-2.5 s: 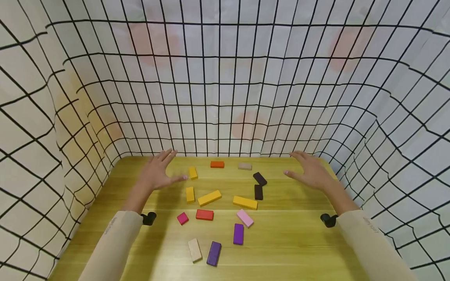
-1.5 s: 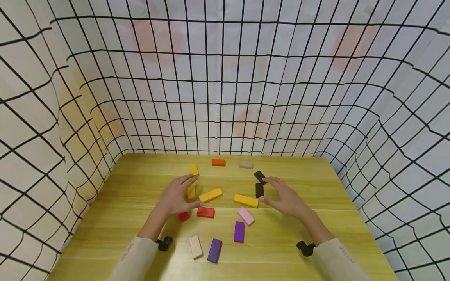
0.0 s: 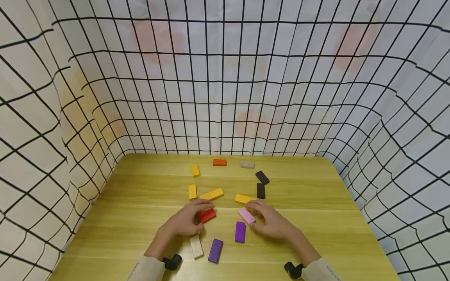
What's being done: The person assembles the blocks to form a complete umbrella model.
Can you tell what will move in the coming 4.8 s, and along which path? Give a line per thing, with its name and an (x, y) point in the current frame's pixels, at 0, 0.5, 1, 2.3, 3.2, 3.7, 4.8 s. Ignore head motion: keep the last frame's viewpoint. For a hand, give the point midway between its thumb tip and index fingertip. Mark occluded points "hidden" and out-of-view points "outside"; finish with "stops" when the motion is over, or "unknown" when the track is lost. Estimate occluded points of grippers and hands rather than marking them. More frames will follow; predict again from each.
red block: (207, 215) (212, 219) (220, 208) (228, 200) stops
light pink block: (247, 216) (247, 216) (247, 216) (246, 216) (239, 209) (234, 213) (228, 213)
left hand: (212, 215) (215, 216) (224, 207) (231, 200) (231, 198) stops
right hand: (249, 214) (249, 215) (248, 215) (246, 215) (239, 209) (235, 214) (234, 209)

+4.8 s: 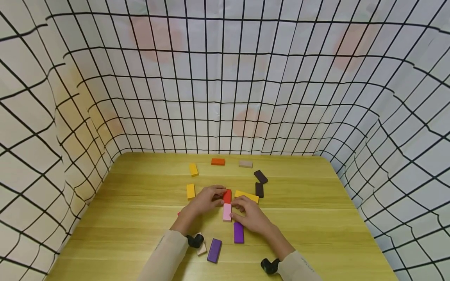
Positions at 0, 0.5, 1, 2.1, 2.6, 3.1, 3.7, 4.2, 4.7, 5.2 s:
bright purple block: (239, 233) (239, 233) (239, 233) (239, 233) (239, 233) (236, 233) (230, 226) stops
right hand: (233, 209) (232, 208) (232, 207) (241, 217) (242, 231) (237, 234) (231, 227) (230, 226) (230, 224) (231, 222)

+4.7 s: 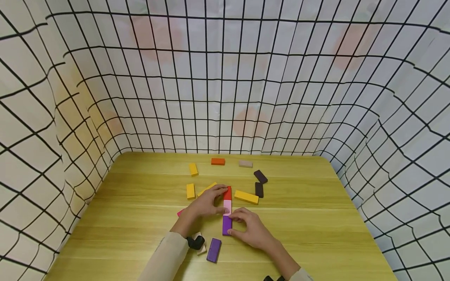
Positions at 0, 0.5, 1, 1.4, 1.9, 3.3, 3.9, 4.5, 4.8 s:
left hand: (232, 199) (232, 199) (231, 201) (231, 202) (232, 205) (234, 212) (234, 212) unknown
right hand: (230, 224) (231, 222) (231, 220) (231, 221) (231, 223) (244, 200) (246, 196) (245, 195) (244, 189)

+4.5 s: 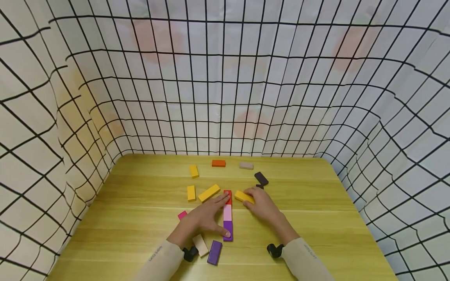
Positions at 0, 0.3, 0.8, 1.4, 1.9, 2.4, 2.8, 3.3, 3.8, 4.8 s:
long yellow block: (246, 198) (244, 193) (242, 186) (239, 187) stops
right hand: (246, 197) (245, 191) (241, 185) (238, 186) (236, 186) (236, 186) (236, 187) (233, 197) (231, 207) (231, 209)

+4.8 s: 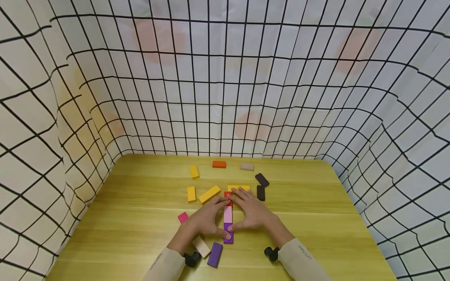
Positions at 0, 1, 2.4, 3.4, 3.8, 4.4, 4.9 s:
long yellow block: (210, 194) (210, 193) (214, 186) stops
left hand: (235, 217) (218, 194) (220, 187) (223, 188) (223, 188) (225, 187) (230, 202)

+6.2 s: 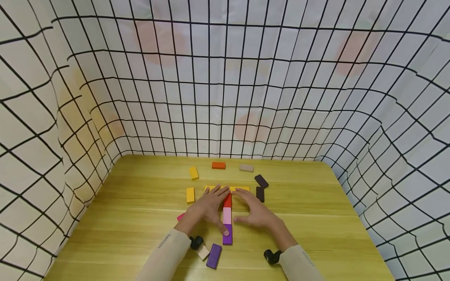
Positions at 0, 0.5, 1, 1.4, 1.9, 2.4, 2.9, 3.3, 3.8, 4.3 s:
black block: (260, 194) (260, 194) (260, 194) (260, 195) (261, 193) (256, 188) stops
right hand: (236, 205) (257, 191) (262, 194) (260, 195) (261, 191) (257, 187) stops

